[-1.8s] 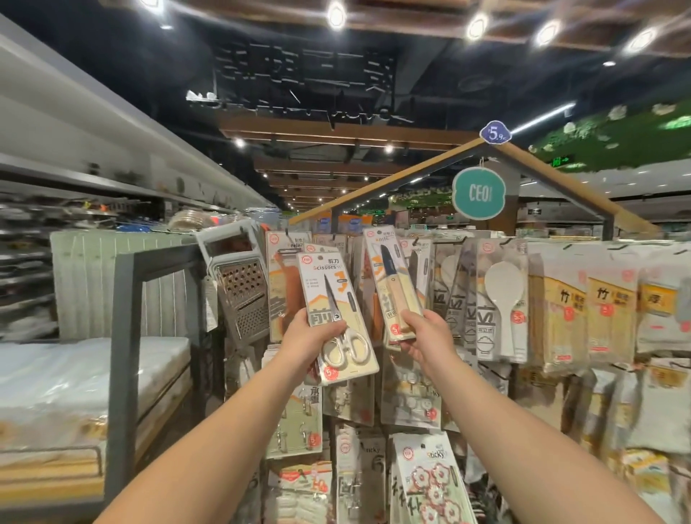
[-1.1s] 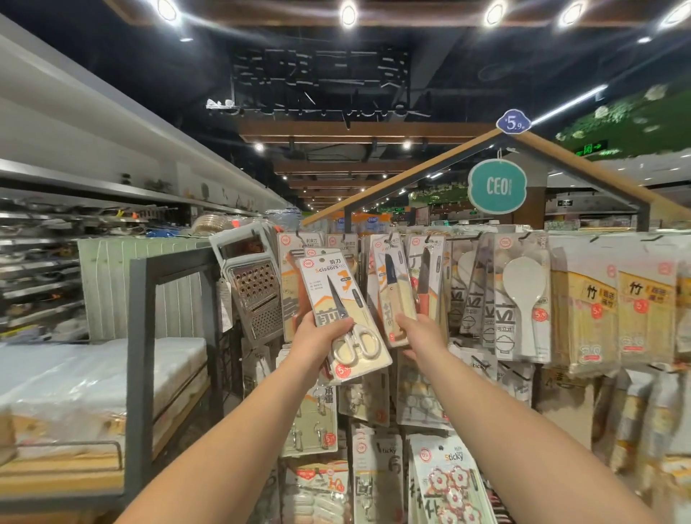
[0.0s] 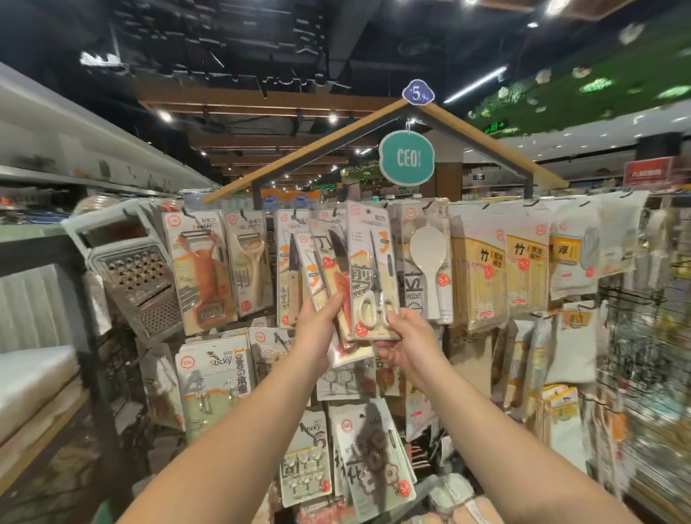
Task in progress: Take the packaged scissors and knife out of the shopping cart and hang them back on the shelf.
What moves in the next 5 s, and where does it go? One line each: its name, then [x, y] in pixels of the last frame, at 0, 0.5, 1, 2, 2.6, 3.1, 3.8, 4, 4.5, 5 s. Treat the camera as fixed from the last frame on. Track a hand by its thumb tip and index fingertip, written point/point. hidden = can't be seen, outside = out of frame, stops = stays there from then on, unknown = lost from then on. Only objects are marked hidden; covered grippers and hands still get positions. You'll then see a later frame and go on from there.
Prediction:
packaged white scissors: [373, 272] [401, 259] [395, 254] [380, 253] stops
packaged red knife with sheath: [334, 272] [331, 276] [329, 273] [341, 261] [343, 265] [349, 265] [329, 255] stops
packaged knife with pink handle: [314, 284] [302, 278] [297, 272] [284, 287] [274, 296] [272, 299] [277, 287] [288, 274] [301, 268] [300, 271]
left hand: [342, 296]/[339, 288] [323, 289]/[314, 283] [320, 288]/[309, 281] [291, 287]/[287, 284] [276, 294]/[278, 290] [274, 297]/[274, 293] [280, 294]/[281, 293] [292, 276]/[291, 278] [292, 277]/[283, 265] [292, 286]/[285, 278]
right hand: [387, 313]/[379, 316] [422, 288]/[422, 285] [417, 276]/[415, 281] [355, 285]/[358, 284] [354, 293]/[363, 289] [362, 295]/[367, 292] [287, 322]/[290, 325] [296, 309]/[298, 308] [306, 300]/[306, 296] [310, 300]/[318, 303]

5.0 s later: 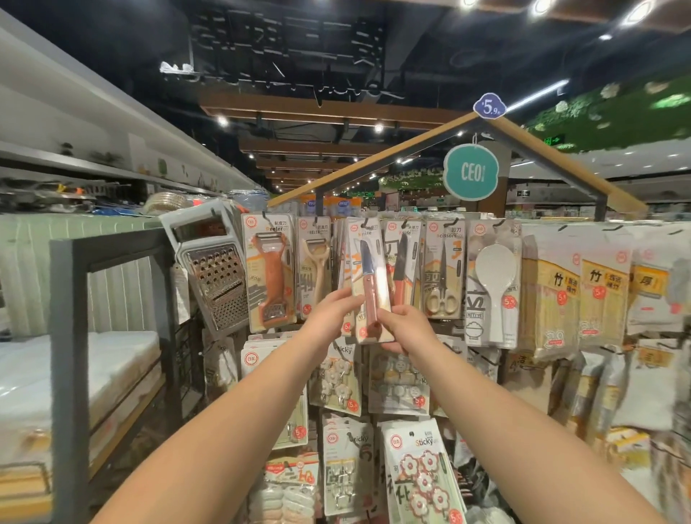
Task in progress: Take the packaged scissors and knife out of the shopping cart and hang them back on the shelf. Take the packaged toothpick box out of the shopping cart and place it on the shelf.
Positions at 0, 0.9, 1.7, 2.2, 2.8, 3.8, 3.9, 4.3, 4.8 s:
left hand: [365, 295]/[354, 286] outside outside outside unknown
right hand: [376, 310]/[382, 314] outside outside unknown

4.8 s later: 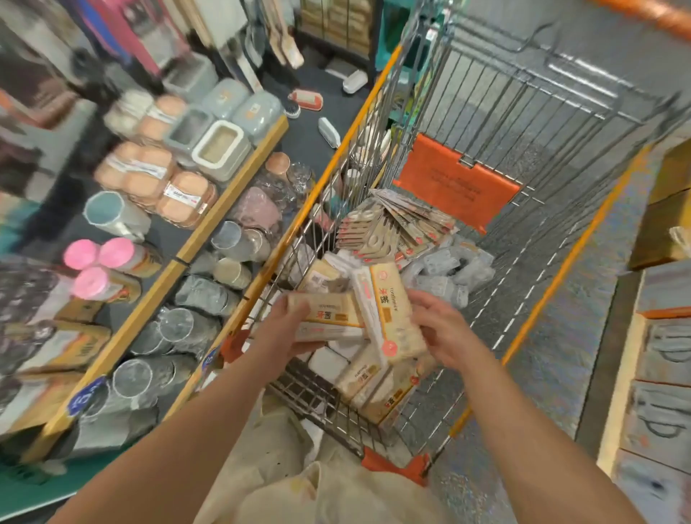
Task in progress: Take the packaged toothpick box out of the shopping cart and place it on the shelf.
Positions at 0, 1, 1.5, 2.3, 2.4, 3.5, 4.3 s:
flat toothpick box: [326, 317] [309, 364] [322, 361] hidden hidden hidden hidden
flat toothpick box: [390, 311] [310, 343] [319, 336] [308, 328] [298, 329] outside hidden
flat toothpick box: [318, 280] [318, 280] [312, 290] [357, 259] [354, 257] hidden hidden
left hand: [308, 303]/[309, 299] [304, 340]/[281, 323] [319, 334]/[290, 321] [296, 326]/[280, 319] [281, 327]/[267, 321] outside unknown
right hand: [400, 318]/[393, 296] [361, 288]/[359, 294] [310, 263]/[335, 270] [391, 250]/[385, 244] [392, 246]/[386, 240] outside outside

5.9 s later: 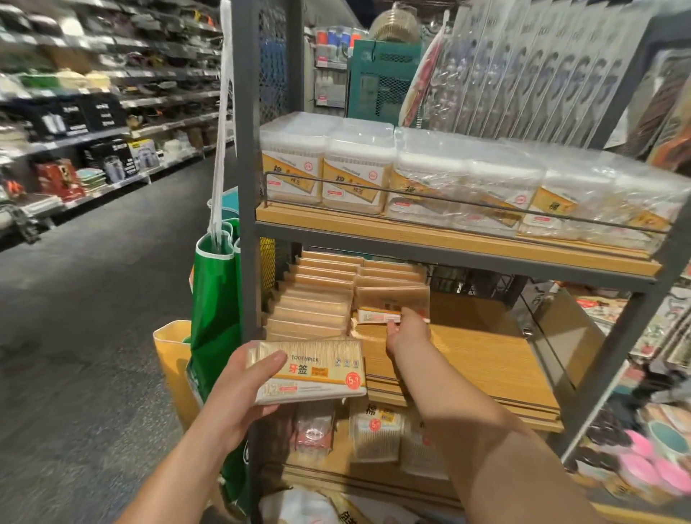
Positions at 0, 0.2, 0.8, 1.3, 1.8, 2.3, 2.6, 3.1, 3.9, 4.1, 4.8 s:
flat toothpick box: hidden hidden hidden hidden [325, 361] [321, 366] [319, 370] [341, 357] [386, 330] [386, 328] [393, 334]
flat toothpick box: [308, 370] [315, 369] [328, 373] [342, 365] [430, 324] [388, 321] [387, 318] [386, 308] stops
left hand: [286, 354]/[282, 344] [293, 353]/[290, 342] [312, 357]/[304, 346] [321, 348]/[310, 335] [301, 339]/[304, 340] [295, 344]/[299, 346] [295, 349]/[299, 350] [315, 334]/[321, 336] [308, 334]/[318, 334] [310, 338]/[319, 338] [443, 393]/[447, 395]

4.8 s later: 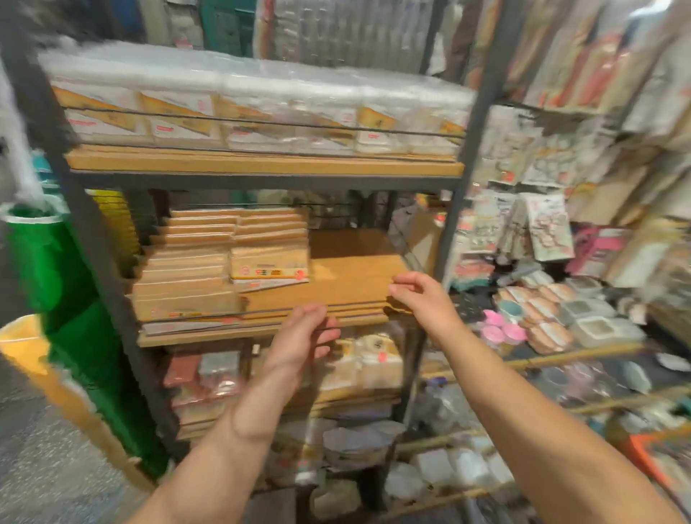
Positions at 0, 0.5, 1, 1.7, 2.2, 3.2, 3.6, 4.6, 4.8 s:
clear cotton swab box: hidden hidden outside outside outside outside outside [428, 21] outside
clear cotton swab box: hidden hidden outside outside outside outside outside [516, 68] outside
left hand: [323, 308]/[327, 308] outside outside outside outside/[679, 499] outside outside outside outside
right hand: [388, 292]/[391, 284] outside outside outside outside outside outside [566, 15]/[524, 46] outside

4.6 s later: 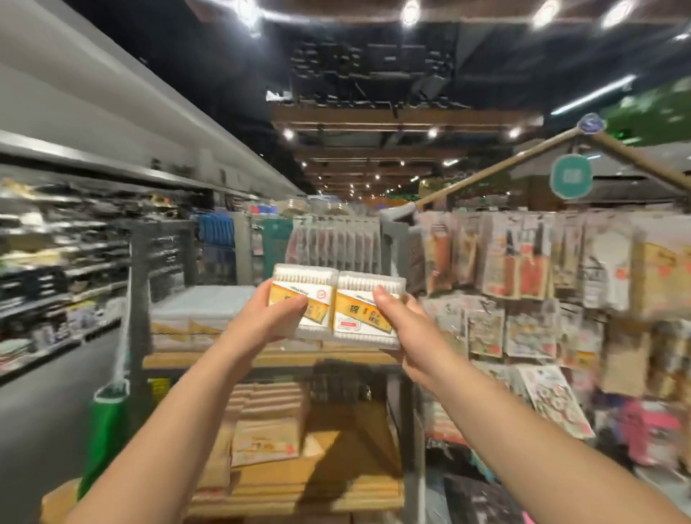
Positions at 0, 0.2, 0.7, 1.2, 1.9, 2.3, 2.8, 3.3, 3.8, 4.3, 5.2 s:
clear cotton swab box: [302, 300] [268, 264] [291, 269] [288, 268] hidden hidden hidden hidden hidden hidden hidden
clear cotton swab box: [367, 309] [323, 262] [327, 268] [323, 270] hidden hidden hidden hidden hidden hidden hidden
left hand: [310, 298]/[301, 283] [280, 261]/[272, 262] [286, 276]/[286, 251] [301, 255]/[289, 228] outside outside outside outside outside outside outside
right hand: [370, 293]/[373, 297] [310, 238]/[336, 243] [321, 264]/[336, 251] [328, 261]/[349, 239] outside outside outside outside outside outside outside

